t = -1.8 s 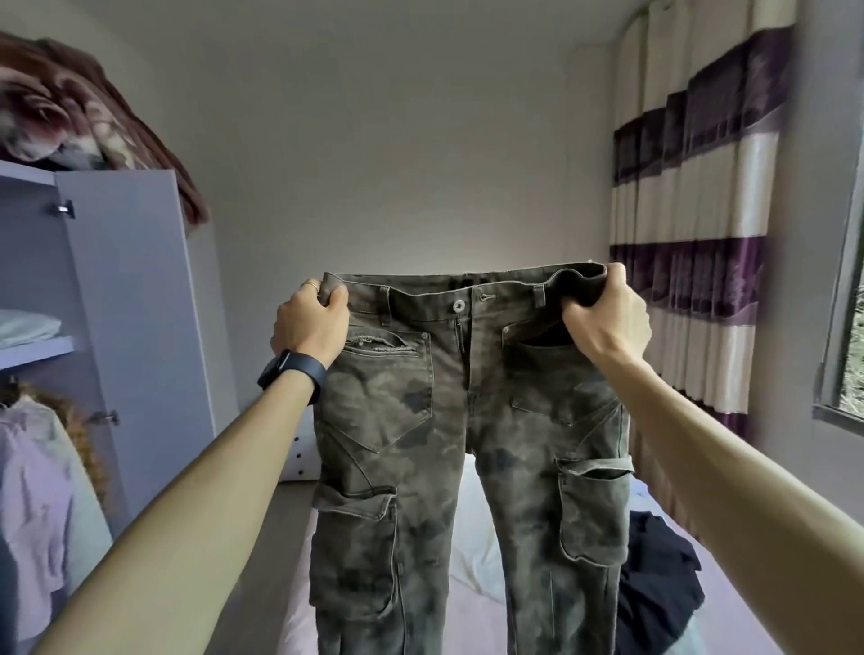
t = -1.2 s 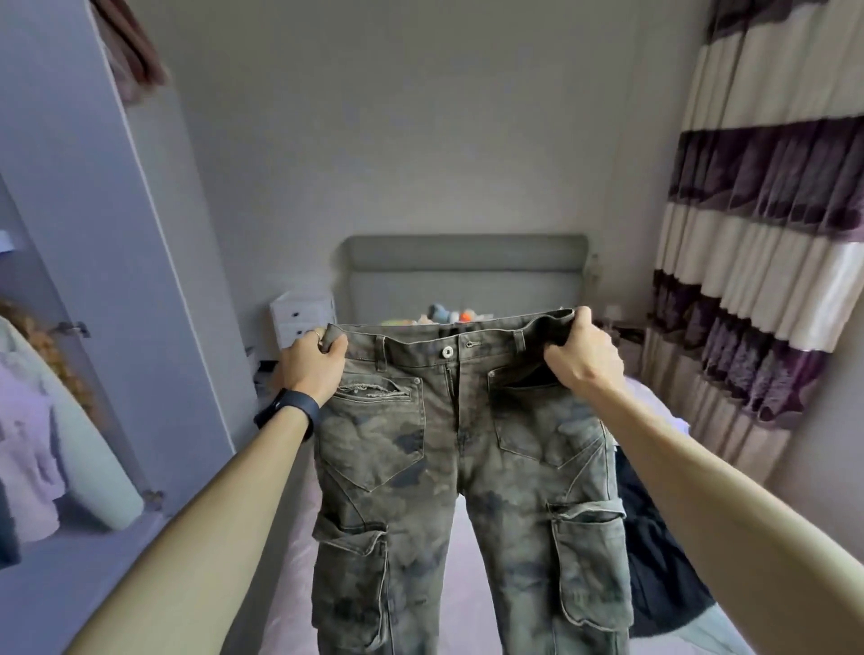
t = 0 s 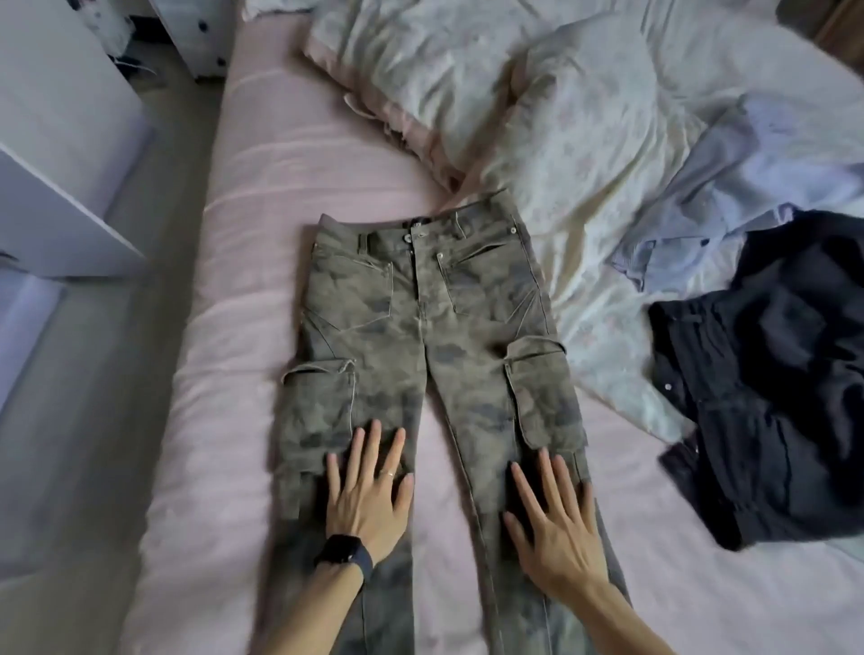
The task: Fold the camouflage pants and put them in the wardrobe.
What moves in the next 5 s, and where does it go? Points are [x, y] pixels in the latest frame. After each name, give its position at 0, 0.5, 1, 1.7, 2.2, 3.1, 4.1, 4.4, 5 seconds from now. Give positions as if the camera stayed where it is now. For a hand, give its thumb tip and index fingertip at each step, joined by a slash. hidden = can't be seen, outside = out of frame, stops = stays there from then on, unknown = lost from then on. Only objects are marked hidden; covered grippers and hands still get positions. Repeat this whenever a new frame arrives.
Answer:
camouflage cargo pants: [435, 439] [458, 534] [477, 600] [422, 654] [326, 652] [341, 622] outside outside [384, 436]
left hand: [411, 478]/[400, 437] outside outside outside outside outside outside outside/[288, 630] [386, 413]/[356, 392]
right hand: [507, 513]/[517, 466] outside outside outside outside outside outside [398, 641]/[422, 591] [387, 289]/[441, 279]

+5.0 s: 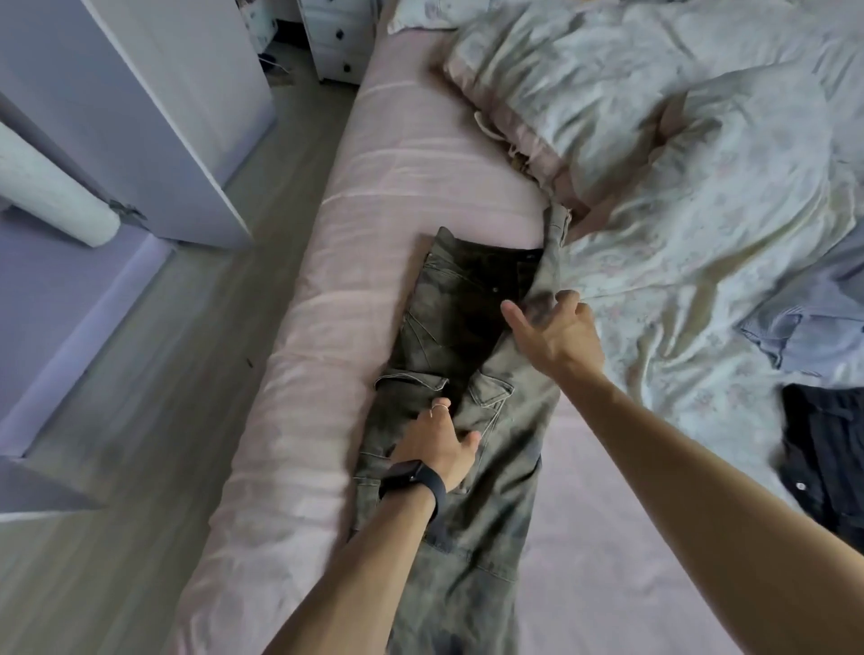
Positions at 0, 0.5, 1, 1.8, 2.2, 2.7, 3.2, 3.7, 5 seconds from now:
camouflage cargo pants: [473, 452] [455, 435] [438, 453] [456, 405] [452, 387] [453, 388] [459, 389] [445, 447] [419, 541]
left hand: [476, 429]/[445, 400] [406, 411]/[402, 411] [371, 425]/[368, 398] [481, 324]/[494, 292] [479, 289]/[488, 264] [518, 264]/[502, 255] [513, 325]/[521, 285] [484, 385]/[481, 343] [331, 616]/[321, 609]
right hand: [507, 304]/[558, 304] [485, 274]/[500, 258] [462, 390]/[481, 351] [486, 357]/[514, 322] [480, 393]/[506, 361] [474, 391]/[506, 375] [463, 417]/[498, 381] [457, 521]/[492, 485] outside

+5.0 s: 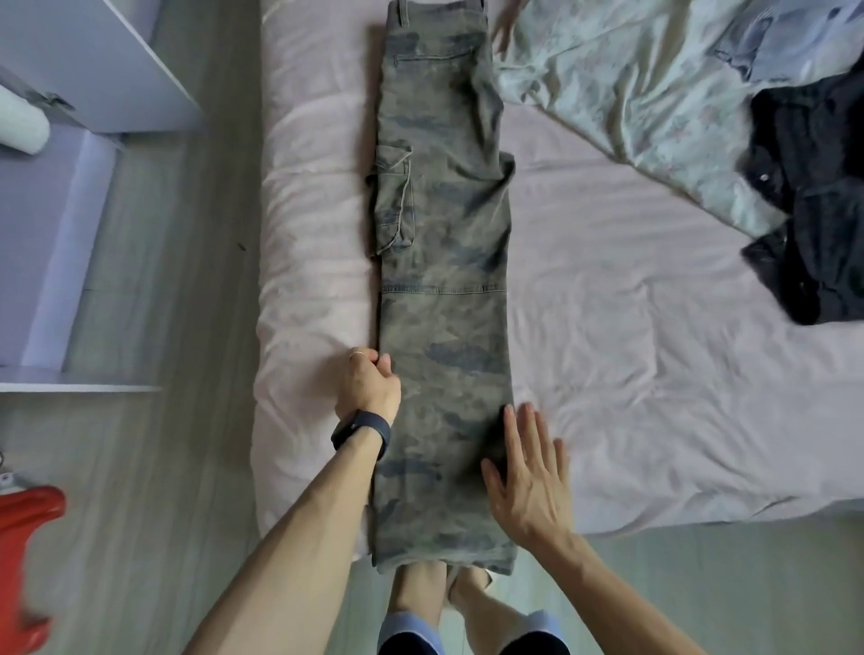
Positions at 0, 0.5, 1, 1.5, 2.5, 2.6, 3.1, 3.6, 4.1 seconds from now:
camouflage cargo pants: [443, 286] [448, 302] [446, 340] [437, 443] [461, 643] [454, 653] outside outside [450, 354]
left hand: [383, 359]/[374, 359] [413, 480]/[399, 434] [395, 544]/[382, 549] outside outside outside outside outside [335, 233]/[341, 217]
right hand: [491, 460]/[516, 410] [505, 516]/[517, 465] [500, 544]/[512, 533] outside outside outside outside outside [605, 234]/[590, 206]

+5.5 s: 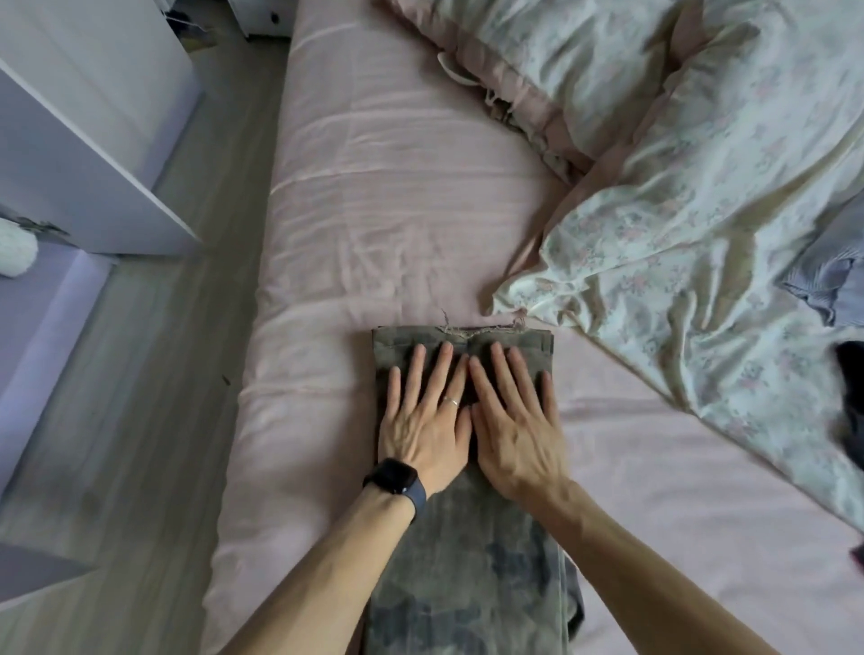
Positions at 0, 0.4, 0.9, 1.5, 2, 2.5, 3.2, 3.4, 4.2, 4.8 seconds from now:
camouflage cargo pants: [470, 506] [471, 521] [467, 530] [466, 526] [466, 526] [473, 605] outside [499, 646] [480, 608] [476, 582]
left hand: [465, 411]/[459, 361] [460, 390]/[456, 346] [443, 542]/[443, 489] outside/[438, 623] outside outside outside [448, 629]/[419, 601] [396, 530]/[388, 504] [462, 585]/[450, 511]
right hand: [482, 405]/[482, 358] [490, 381]/[505, 340] [509, 541]/[519, 489] outside/[525, 638] outside outside outside [587, 611]/[578, 576] [537, 546]/[577, 506] [494, 565]/[516, 507]

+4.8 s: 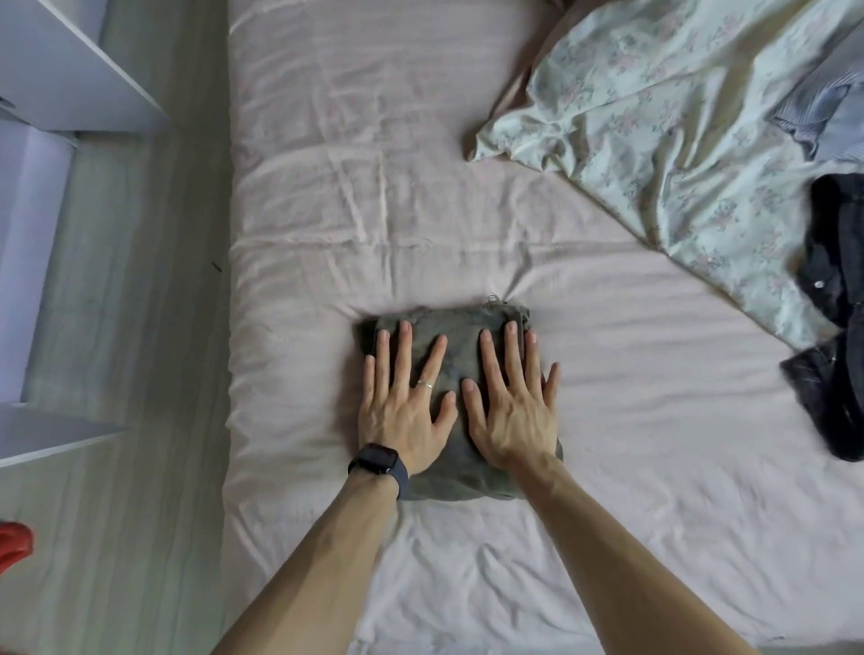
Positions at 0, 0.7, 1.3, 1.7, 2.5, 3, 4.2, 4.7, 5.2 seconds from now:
camouflage cargo pants: [459, 402] [458, 404] [457, 407] [459, 413] [430, 367] hidden hidden hidden hidden
left hand: [446, 398]/[434, 340] [435, 391]/[405, 345] [455, 400]/[412, 338] [455, 408]/[412, 344] [431, 401]/[332, 285] unknown
right hand: [473, 381]/[493, 335] [472, 387]/[492, 342] [471, 409]/[489, 340] [468, 409]/[496, 348] [472, 376]/[499, 269] unknown

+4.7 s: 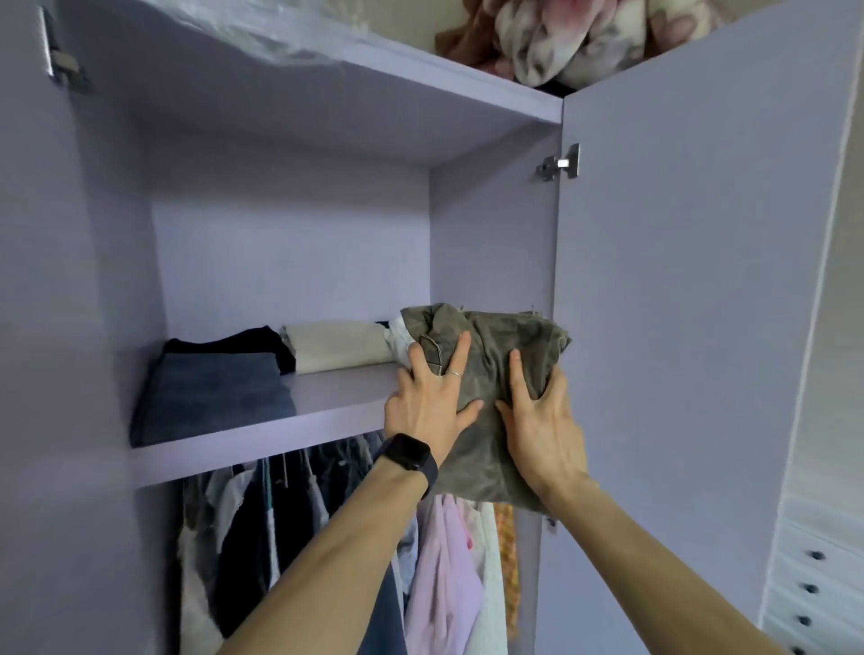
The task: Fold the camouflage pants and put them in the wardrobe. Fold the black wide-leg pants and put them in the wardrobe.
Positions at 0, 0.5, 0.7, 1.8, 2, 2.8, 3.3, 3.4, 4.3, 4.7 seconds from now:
camouflage cargo pants: [486, 402] [382, 327] [363, 339] [364, 364] [360, 365] [361, 365] [363, 361] [364, 361] hidden hidden
left hand: [480, 397]/[461, 329] [380, 324]/[355, 275] [365, 332]/[334, 292] [370, 354]/[352, 349] [367, 358]/[348, 356] [364, 370]/[345, 360] [365, 371]/[345, 360] [364, 372]/[346, 358] outside unknown
right hand: [499, 401]/[521, 347] [394, 322]/[404, 282] [375, 329]/[378, 292] [375, 354]/[371, 351] [374, 356]/[371, 352] [379, 361]/[375, 364] [388, 360]/[385, 361] [390, 364]/[386, 360] outside unknown

